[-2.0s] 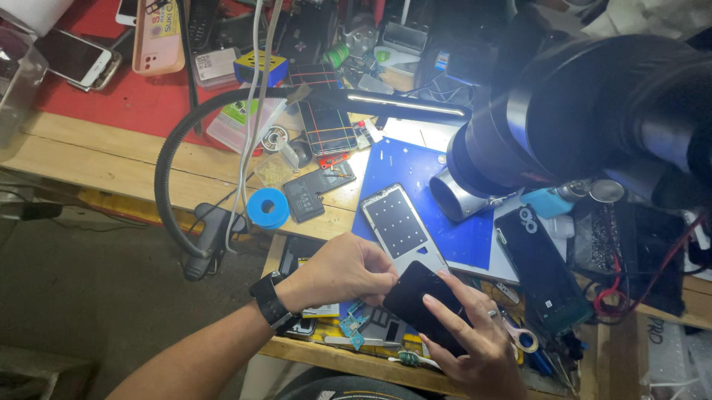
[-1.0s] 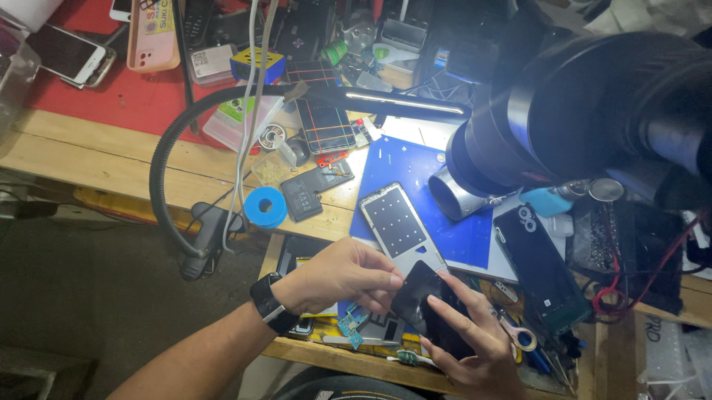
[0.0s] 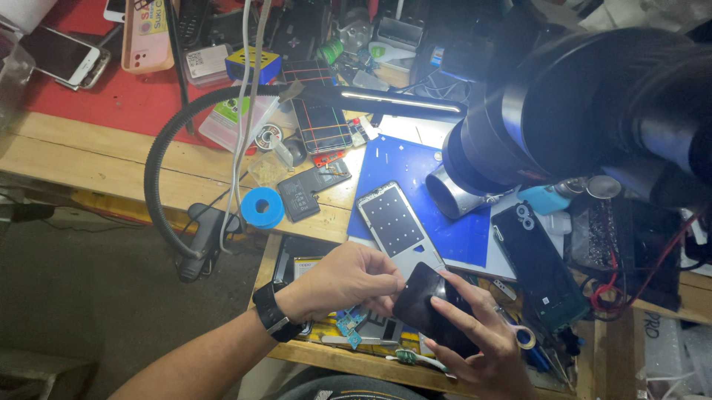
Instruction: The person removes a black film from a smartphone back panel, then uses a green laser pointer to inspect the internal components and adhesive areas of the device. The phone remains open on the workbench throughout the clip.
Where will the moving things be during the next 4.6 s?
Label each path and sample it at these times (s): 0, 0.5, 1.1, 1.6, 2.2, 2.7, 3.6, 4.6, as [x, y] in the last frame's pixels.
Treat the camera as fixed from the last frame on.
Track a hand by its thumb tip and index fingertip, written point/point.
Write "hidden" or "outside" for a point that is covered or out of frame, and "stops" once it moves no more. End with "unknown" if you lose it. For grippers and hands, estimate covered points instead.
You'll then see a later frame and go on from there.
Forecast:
black phone display panel: [436, 309] [433, 310] [437, 308] [410, 336] [352, 328] [367, 341] [359, 319] [212, 349]
left hand: [401, 283]/[402, 293] [398, 283]/[395, 293] [386, 280]/[387, 286] [342, 254]/[347, 257] [349, 256]/[352, 259] [376, 302]/[374, 306] [335, 356]/[330, 343] [186, 367]/[197, 339]
right hand: [427, 346]/[435, 301] [425, 344]/[432, 300] [425, 335]/[436, 295] [434, 344]/[421, 323] [372, 333]/[372, 306] [391, 293]/[385, 294] [398, 335]/[400, 333] [400, 331]/[400, 339]

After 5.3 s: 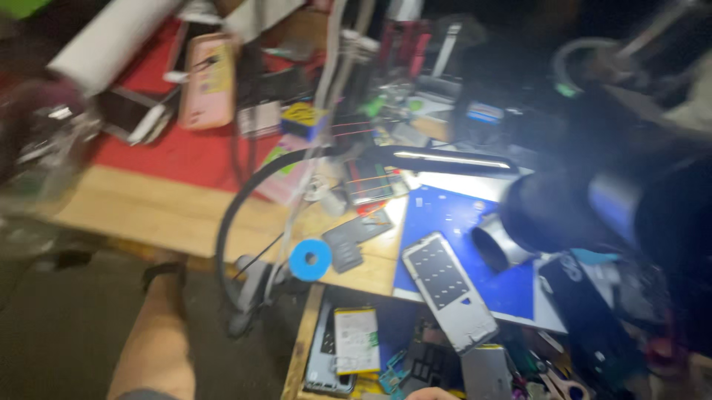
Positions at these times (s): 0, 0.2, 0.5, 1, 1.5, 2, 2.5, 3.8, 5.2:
left hand: [180, 201]/[184, 199] [196, 196]/[194, 194] [194, 201]/[188, 199] [125, 274]/[114, 271] [370, 310]/[371, 306] [418, 281]/[417, 282] [417, 280]/[415, 283] [420, 292]/[415, 292] [418, 291]/[413, 289]

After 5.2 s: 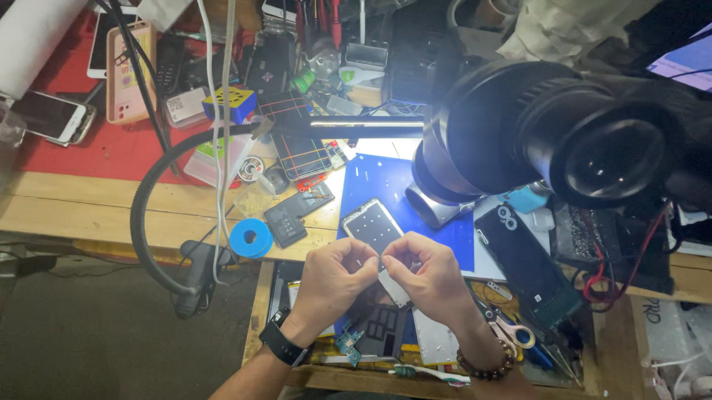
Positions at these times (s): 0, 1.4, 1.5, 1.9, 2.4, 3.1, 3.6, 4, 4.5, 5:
silver phone frame with dotted black pad: [379, 242] [367, 263] [368, 263] [367, 262] [364, 261] [367, 298] [364, 315] [361, 315] [361, 311] [359, 310]
white and green toothbrush: [432, 374] [432, 374] [432, 374] [432, 374] [449, 378] [440, 374] [416, 279] [405, 269] [380, 262] [385, 280]
green and pink numbered sticker: hidden hidden hidden hidden hidden hidden [400, 329] [372, 307] [372, 307] [368, 299]
left hand: [376, 261]/[373, 259] [355, 281]/[354, 288] [356, 282]/[355, 288] [357, 282]/[359, 274] [352, 280]/[357, 274] [362, 312]/[361, 289] [362, 325]/[350, 282] [361, 323]/[344, 276] [359, 319]/[346, 272] [357, 315]/[348, 274]
right hand: [386, 261]/[387, 258] [406, 244]/[409, 236] [406, 244]/[409, 235] [447, 276]/[443, 276] [483, 396]/[483, 379] [472, 379]/[468, 368] [451, 312]/[438, 285] [448, 301]/[419, 269] [430, 293]/[407, 266] [374, 304]/[389, 295]

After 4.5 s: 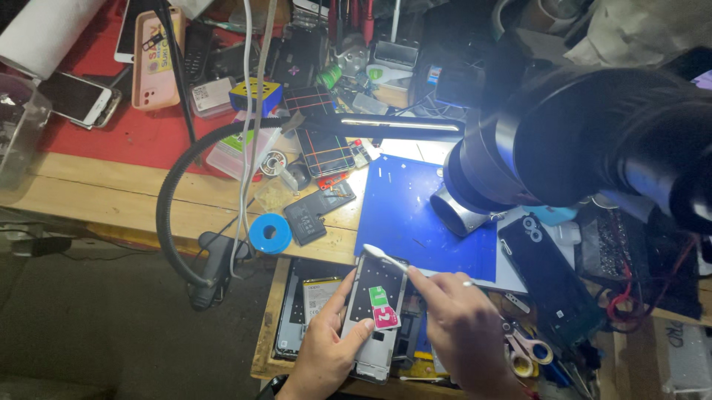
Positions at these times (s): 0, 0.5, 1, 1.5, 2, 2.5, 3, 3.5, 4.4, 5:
silver phone frame with dotted black pad: [375, 313] [373, 311] [373, 310] [353, 300] [340, 289] [338, 290] [354, 289] [370, 297] [380, 331] [370, 333]
white and green toothbrush: [400, 266] [402, 284] [484, 331] [513, 349] [520, 363] stops
green and pink numbered sticker: [383, 309] [381, 301] [476, 347] [495, 363] stops
black rotary tool with green light: hidden hidden hidden hidden hidden outside [504, 387] [433, 384] [415, 371] [404, 381]
left hand: [371, 321]/[358, 272] [369, 317]/[361, 274] [368, 318]/[358, 280] [343, 309]/[341, 269] [315, 270]/[337, 252] [313, 265]/[344, 249] [331, 259]/[372, 255] [345, 256]/[370, 228] [360, 276]/[391, 262] [358, 279]/[387, 272]
right hand: [445, 300]/[423, 270] [386, 307]/[401, 299] [475, 342]/[480, 331] [515, 368]/[522, 349] outside outside outside/[490, 359] [444, 375]/[412, 358] [420, 371]/[402, 344] [411, 377]/[401, 352]

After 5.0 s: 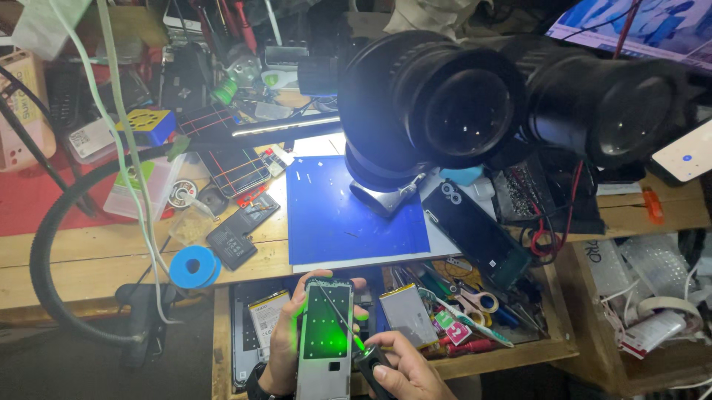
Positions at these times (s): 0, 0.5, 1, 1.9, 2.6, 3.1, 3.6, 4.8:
black rotary tool with green light: [376, 372] [383, 373] [386, 366] [390, 370] [392, 365] [415, 327] [415, 317] [406, 322]
left hand: [302, 289]/[330, 274] [298, 279]/[336, 269] [302, 278]/[339, 268] [300, 280]/[338, 267] [302, 278]/[338, 269] [302, 274]/[337, 269] stops
right hand: [380, 367]/[368, 346] [384, 367]/[372, 344] [389, 360]/[379, 343] [393, 362]/[384, 344] [391, 359]/[383, 341] [403, 335]/[399, 303] [404, 327]/[401, 291] [399, 329]/[395, 292]

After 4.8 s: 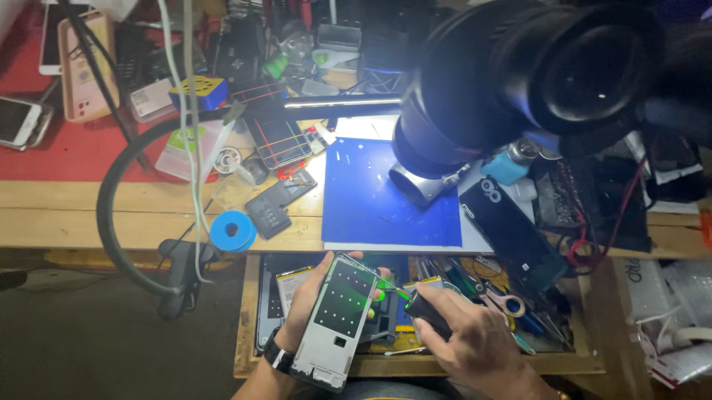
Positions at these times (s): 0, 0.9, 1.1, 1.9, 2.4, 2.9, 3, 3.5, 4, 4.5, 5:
silver phone frame with dotted black pad: [335, 322] [340, 318] [341, 318] [340, 319] [338, 321] [338, 322] [338, 321] [338, 322] [338, 321] [338, 321] [352, 323]
black rotary tool with green light: [429, 316] [424, 321] [424, 322] [432, 319] [431, 316] [441, 316] [438, 314] [434, 315] [442, 317] [437, 314] [423, 343]
right hand: [422, 322]/[421, 285] [411, 329]/[410, 293] [409, 329]/[410, 295] [422, 324]/[428, 287] [423, 323]/[423, 284] [432, 324]/[431, 280] [431, 322]/[429, 280] [426, 324]/[426, 280] [433, 326]/[433, 281] [428, 322]/[429, 282] [412, 345]/[413, 313]

